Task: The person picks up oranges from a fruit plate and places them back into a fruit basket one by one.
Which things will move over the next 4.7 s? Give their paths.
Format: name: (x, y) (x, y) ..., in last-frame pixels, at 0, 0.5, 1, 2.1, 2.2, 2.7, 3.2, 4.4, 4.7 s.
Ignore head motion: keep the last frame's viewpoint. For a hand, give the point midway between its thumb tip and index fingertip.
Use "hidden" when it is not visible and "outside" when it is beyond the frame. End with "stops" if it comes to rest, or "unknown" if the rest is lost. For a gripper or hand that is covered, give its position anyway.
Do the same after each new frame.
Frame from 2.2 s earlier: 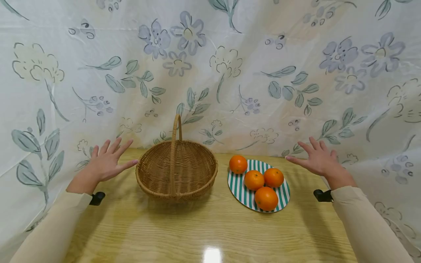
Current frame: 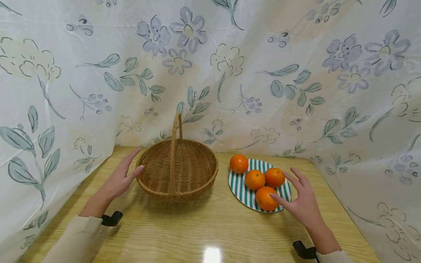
large orange: (267, 199) (267, 199) (267, 199) (266, 203) (266, 203) (257, 193) (228, 174) (179, 148) (168, 150)
right hand: (279, 184) (273, 201) (270, 199) (266, 198) (266, 198) (258, 189) (229, 172) (177, 144) (169, 146)

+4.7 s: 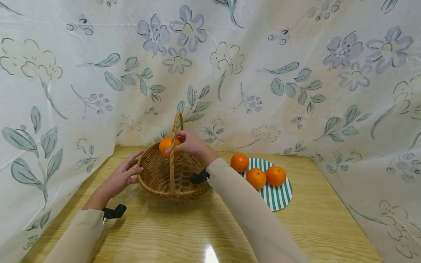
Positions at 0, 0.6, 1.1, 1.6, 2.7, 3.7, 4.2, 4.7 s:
large orange: (170, 148) (163, 159) (161, 163) (182, 179) stops
right hand: (170, 144) (162, 156) (159, 162) (168, 158) (238, 156) (281, 166) (280, 169) (277, 172)

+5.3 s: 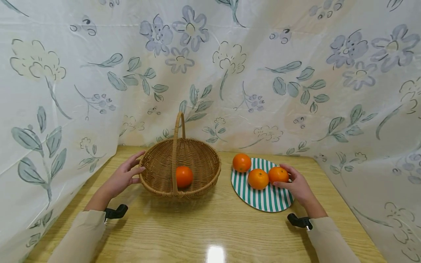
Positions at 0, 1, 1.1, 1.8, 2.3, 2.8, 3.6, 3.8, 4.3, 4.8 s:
orange: (278, 177) (280, 169) (280, 168) (261, 164) (243, 162) (229, 158) (204, 149) (198, 148) (187, 145) (178, 145)
right hand: (278, 173) (282, 164) (282, 163) (261, 160) (243, 158) (228, 155) (203, 146) (197, 145) (185, 142) (177, 143)

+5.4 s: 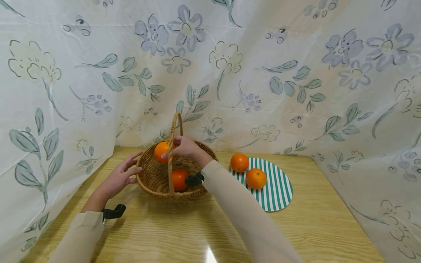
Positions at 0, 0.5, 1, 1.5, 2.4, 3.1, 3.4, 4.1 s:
orange: (164, 152) (160, 159) (157, 163) (174, 182) stops
right hand: (165, 149) (160, 156) (158, 160) (161, 158) (210, 153) (257, 159) (263, 165) (259, 170)

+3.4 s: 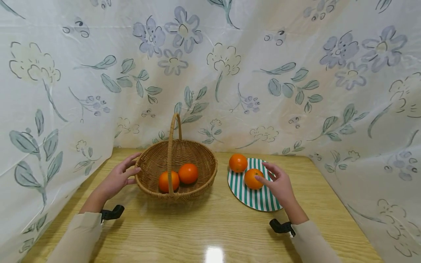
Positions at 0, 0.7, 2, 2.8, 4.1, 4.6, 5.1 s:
orange: (254, 179) (255, 180) (248, 177) (233, 170) (196, 151) (184, 147) (172, 149)
right hand: (261, 170) (257, 175) (248, 174) (232, 166) (194, 147) (181, 144) (171, 145)

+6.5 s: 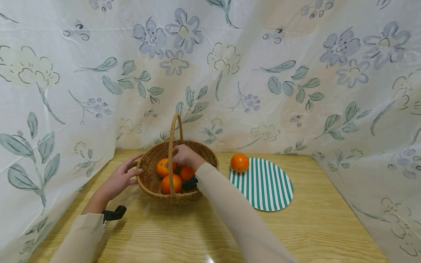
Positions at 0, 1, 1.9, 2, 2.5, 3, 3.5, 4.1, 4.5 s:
right hand: (168, 162) (196, 143) (240, 155) (243, 156) (241, 158) stops

